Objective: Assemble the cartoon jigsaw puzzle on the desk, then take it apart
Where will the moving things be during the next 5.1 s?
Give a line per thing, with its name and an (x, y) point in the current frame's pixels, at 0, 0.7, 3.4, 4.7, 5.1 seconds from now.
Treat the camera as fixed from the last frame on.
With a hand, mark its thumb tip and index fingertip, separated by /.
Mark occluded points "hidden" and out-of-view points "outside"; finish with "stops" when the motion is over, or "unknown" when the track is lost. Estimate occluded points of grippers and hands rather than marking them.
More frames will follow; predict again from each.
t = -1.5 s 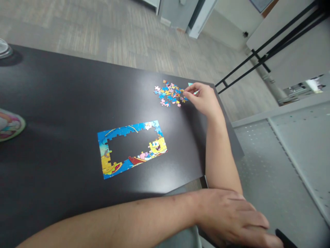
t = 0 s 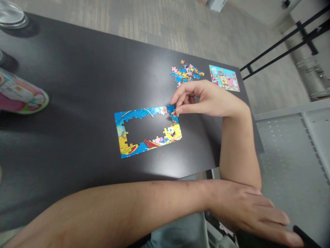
red and blue puzzle piece: (175, 112) (169, 124) stops
left hand: (261, 222)/(289, 243) (262, 221)/(294, 247) (248, 217)/(275, 232) (251, 220)/(271, 235) (253, 217)/(273, 234)
right hand: (171, 117)/(173, 107) (168, 125)/(166, 119) (195, 76)/(192, 74) (186, 81)/(189, 81) (173, 94)/(173, 89)

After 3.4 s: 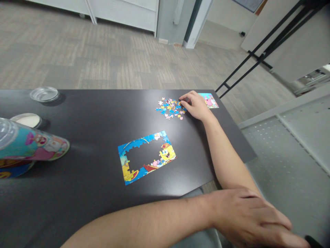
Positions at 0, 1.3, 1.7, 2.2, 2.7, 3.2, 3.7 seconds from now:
right hand: (181, 102)/(178, 101) (174, 109)/(176, 108) (165, 120)/(164, 116) (166, 110)/(163, 102) (174, 104)/(170, 101) (174, 108)/(172, 107) (171, 114)/(171, 113)

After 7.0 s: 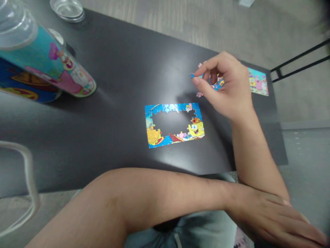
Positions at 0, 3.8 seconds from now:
left hand: (260, 198)/(288, 200) (287, 233)/outside
right hand: (188, 78)/(194, 81) (187, 95)/(190, 96)

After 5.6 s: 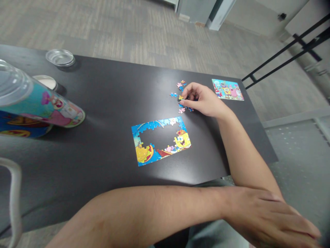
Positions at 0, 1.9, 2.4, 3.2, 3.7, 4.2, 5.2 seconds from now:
yellow and teal puzzle piece: (181, 99) (147, 140) (148, 142) (142, 141) stops
right hand: (178, 106)/(184, 98) (147, 144)/(144, 146) (147, 146)/(145, 142) (208, 74)/(207, 78) (191, 92)/(191, 89) (195, 92)/(197, 88) (197, 107)/(202, 104)

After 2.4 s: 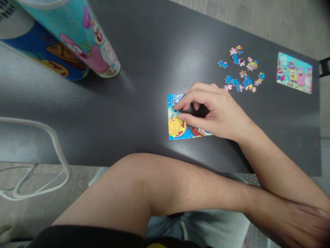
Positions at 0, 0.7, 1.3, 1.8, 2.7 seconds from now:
yellow and teal puzzle piece: (175, 114) (169, 112) stops
pink and yellow puzzle piece: (253, 88) (253, 88) (253, 88) (253, 88) (247, 84)
right hand: (177, 117)/(175, 114) (290, 35)/(279, 45) (239, 65)/(239, 62) (243, 67)/(248, 62) (242, 87)/(251, 85)

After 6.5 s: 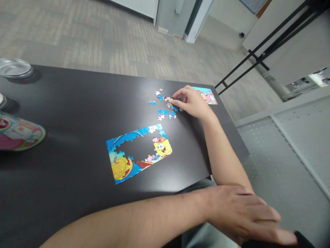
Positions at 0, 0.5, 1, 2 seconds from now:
pale pink puzzle piece: (171, 101) (169, 101) (160, 125) (154, 152)
right hand: (168, 105)/(176, 102) (167, 105)/(173, 100) (155, 132)/(159, 124) (158, 155)/(157, 153)

